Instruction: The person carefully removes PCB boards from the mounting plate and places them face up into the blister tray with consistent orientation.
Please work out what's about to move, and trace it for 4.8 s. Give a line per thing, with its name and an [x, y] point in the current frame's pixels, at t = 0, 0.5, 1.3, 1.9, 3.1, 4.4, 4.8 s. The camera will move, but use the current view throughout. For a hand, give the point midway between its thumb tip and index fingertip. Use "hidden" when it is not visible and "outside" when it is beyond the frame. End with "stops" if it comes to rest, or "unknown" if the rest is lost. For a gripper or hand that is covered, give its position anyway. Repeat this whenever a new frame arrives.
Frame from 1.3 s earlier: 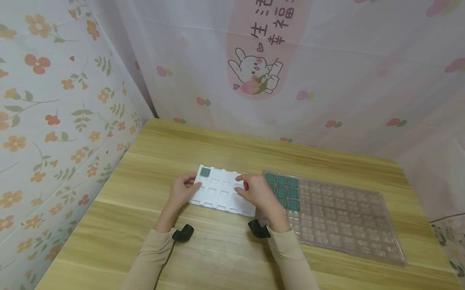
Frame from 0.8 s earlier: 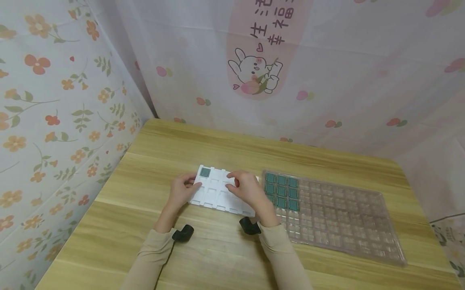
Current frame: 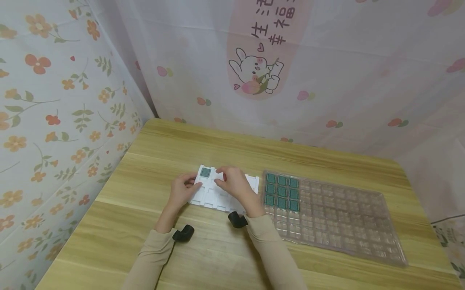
small green square PCB: [206, 172] [206, 172] [206, 172] [206, 172] [206, 172] [212, 172] [216, 173]

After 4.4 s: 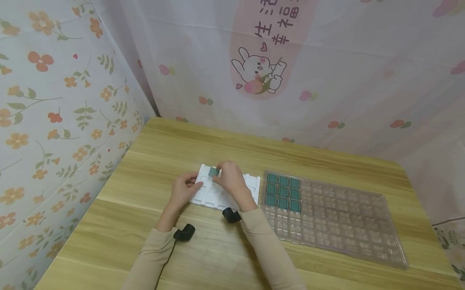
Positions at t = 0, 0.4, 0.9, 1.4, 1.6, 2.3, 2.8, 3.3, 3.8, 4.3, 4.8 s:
small green square PCB: [214, 172] [217, 173] [223, 177] [230, 179] [233, 180] [244, 183] [253, 186] [266, 190] [278, 199] [282, 208] [282, 212]
right hand: [217, 174] [221, 175] [227, 179] [234, 181] [236, 182] [248, 186] [257, 189] [269, 192] [280, 200] [286, 209] [287, 215]

